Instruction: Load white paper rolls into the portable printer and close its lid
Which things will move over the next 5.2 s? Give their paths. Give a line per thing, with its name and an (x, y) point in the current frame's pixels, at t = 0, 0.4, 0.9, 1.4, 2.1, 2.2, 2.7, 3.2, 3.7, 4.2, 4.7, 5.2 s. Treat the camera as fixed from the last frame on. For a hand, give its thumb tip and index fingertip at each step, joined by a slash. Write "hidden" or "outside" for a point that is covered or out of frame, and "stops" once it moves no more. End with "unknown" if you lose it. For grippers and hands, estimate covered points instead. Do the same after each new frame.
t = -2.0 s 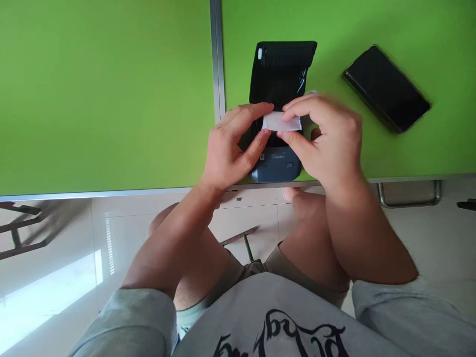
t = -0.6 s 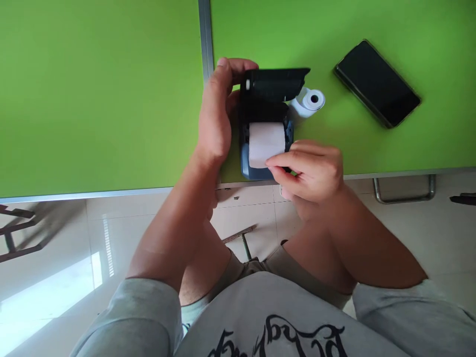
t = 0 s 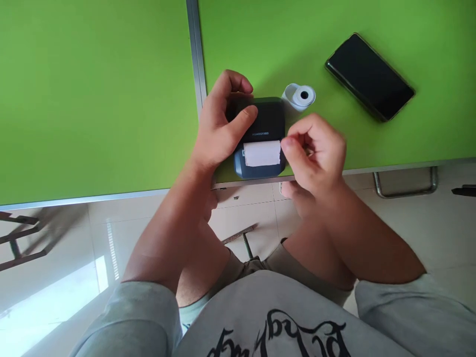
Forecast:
white paper roll with wide core: (262, 153) (262, 153) (262, 153) (262, 153) (262, 153) (262, 153) (262, 153) (262, 153) (262, 153) (259, 131) (423, 32) (350, 78)
left hand: (270, 108)/(252, 98) (258, 120)/(247, 103) (260, 121)/(249, 94) (254, 119)/(248, 97) (260, 185)/(236, 125) (260, 183)/(238, 125) (261, 179)/(239, 127) (261, 177)/(235, 126) (261, 179)/(236, 125) stops
right hand: (281, 140)/(284, 151) (267, 123)/(298, 141) (269, 122)/(303, 140) (268, 126)/(297, 144) (275, 120)/(300, 146) (276, 117)/(300, 147) (269, 131)/(295, 147) (272, 116)/(292, 121) (271, 80)/(284, 88) (262, 130)/(250, 116) (437, 12)/outside (320, 91)/(337, 83)

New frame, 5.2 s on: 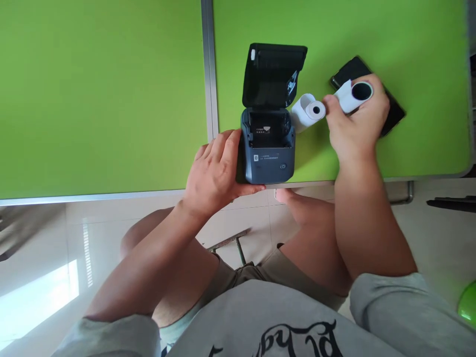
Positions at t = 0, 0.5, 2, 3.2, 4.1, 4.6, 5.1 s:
white paper roll with wide core: (354, 95) (344, 91) stops
white paper roll with narrow core: (310, 111) (310, 111) (307, 126) (309, 125) (270, 130) (272, 144) (274, 145)
left hand: (272, 189)/(243, 133) (271, 188)/(244, 133) (272, 193)/(238, 132) (272, 192)/(240, 131) (271, 188)/(241, 133) (267, 189)/(261, 143) (266, 188)/(263, 150)
right hand: (325, 104)/(341, 98) (339, 118)/(358, 89) (287, 140)/(303, 109) (291, 136)/(297, 113) (273, 126)/(272, 128) (276, 160)/(276, 166) (286, 128)/(303, 112)

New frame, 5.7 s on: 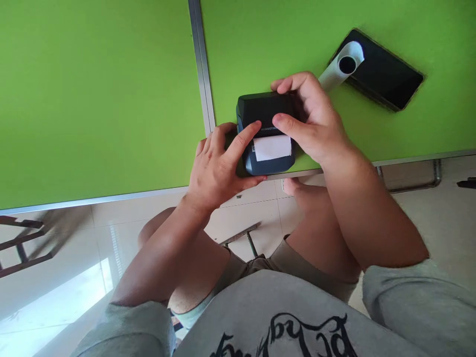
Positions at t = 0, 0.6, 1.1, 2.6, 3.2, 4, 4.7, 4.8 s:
dark portable printer with hinged lid: (267, 133) (266, 132) (267, 131) (268, 127) (268, 130) (271, 128) (271, 122) (272, 123)
white paper roll with narrow core: (272, 148) (272, 148) (272, 148) (272, 148) (267, 125) (294, 94) (399, 63) (389, 70)
left hand: (269, 182)/(255, 124) (271, 177)/(242, 115) (271, 180)/(246, 120) (270, 177)/(242, 120) (270, 181)/(241, 122) (271, 176)/(239, 116) (276, 174)/(265, 136) (277, 174)/(264, 138)
right hand: (271, 124)/(276, 95) (272, 118)/(270, 93) (293, 98)/(287, 96) (287, 33)/(314, 36) (280, 121)/(263, 105) (295, 102)/(280, 77) (364, 76)/(380, 71) (356, 87)/(381, 70)

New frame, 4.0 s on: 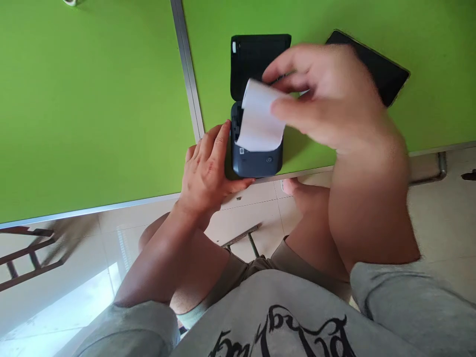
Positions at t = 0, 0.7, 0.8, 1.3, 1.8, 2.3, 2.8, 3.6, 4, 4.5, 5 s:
white paper roll with wide core: (320, 72) (320, 72) (320, 72) (320, 72) (302, 97) (296, 117) (297, 116) (333, 88) (267, 108) (257, 121) (259, 135)
white paper roll with narrow core: (264, 107) (371, 70) (364, 76) (350, 84) stops
left hand: (260, 179)/(227, 123) (266, 177)/(253, 141) (267, 177)/(252, 144) (272, 179)/(252, 141) (278, 185)/(252, 118) (275, 182)/(249, 113) (276, 179)/(251, 114) (270, 182)/(251, 118) (270, 179)/(235, 113) (271, 175)/(240, 118) (251, 147)/(238, 114)
right hand: (273, 110)/(258, 87) (345, 79)/(360, 74) (340, 89)/(362, 72) (324, 87)/(350, 52) (300, 119)/(294, 81) (295, 130)/(298, 87) (294, 129)/(283, 104) (325, 107)/(333, 73) (261, 122)/(269, 106) (256, 119)/(263, 116) (262, 162)/(266, 158)

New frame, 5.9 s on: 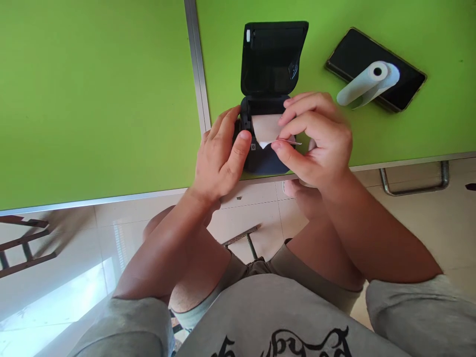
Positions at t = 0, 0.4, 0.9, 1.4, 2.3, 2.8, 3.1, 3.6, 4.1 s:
white paper roll with wide core: (269, 128) (268, 130) (270, 126) (268, 131) (270, 135) (271, 148) (270, 149) (274, 147) (274, 147)
left hand: (248, 136)/(252, 110) (250, 137)/(252, 111) (277, 172)/(258, 112) (258, 160)/(262, 152) (268, 155)/(244, 104) (269, 155)/(264, 116) (272, 157)/(263, 115) (270, 185)/(247, 118) (270, 181)/(250, 119)
right hand: (274, 143)/(281, 146) (269, 152)/(276, 155) (271, 147)/(278, 149) (268, 152)/(272, 156) unknown

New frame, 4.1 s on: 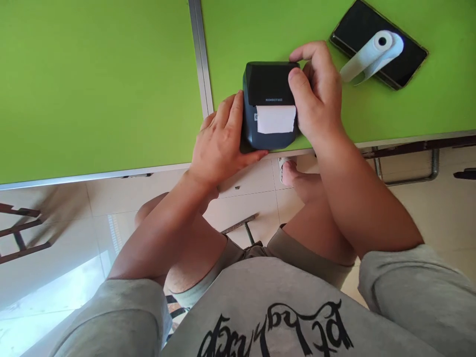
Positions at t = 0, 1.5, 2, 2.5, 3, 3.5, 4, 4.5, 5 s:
dark portable printer with hinged lid: (271, 105) (272, 106) (270, 102) (271, 103) (272, 106) (275, 87) (271, 98) stops
white paper roll with wide core: (276, 119) (276, 119) (276, 119) (276, 119) (276, 119) (276, 119) (271, 97) (366, 51) (338, 61)
left hand: (270, 159)/(251, 94) (278, 152)/(249, 90) (277, 155)/(247, 93) (273, 154)/(247, 98) (276, 151)/(249, 104) (274, 149)/(247, 95) (275, 151)/(245, 98) (277, 154)/(249, 95) (275, 156)/(244, 96)
right hand: (292, 71)/(288, 66) (296, 76)/(292, 66) (286, 88)/(288, 68) (293, 82)/(290, 67) (281, 104)/(289, 57) (293, 42)/(298, 35) (283, 102)/(264, 88) (382, 39)/(344, 51) (305, 77)/(326, 74)

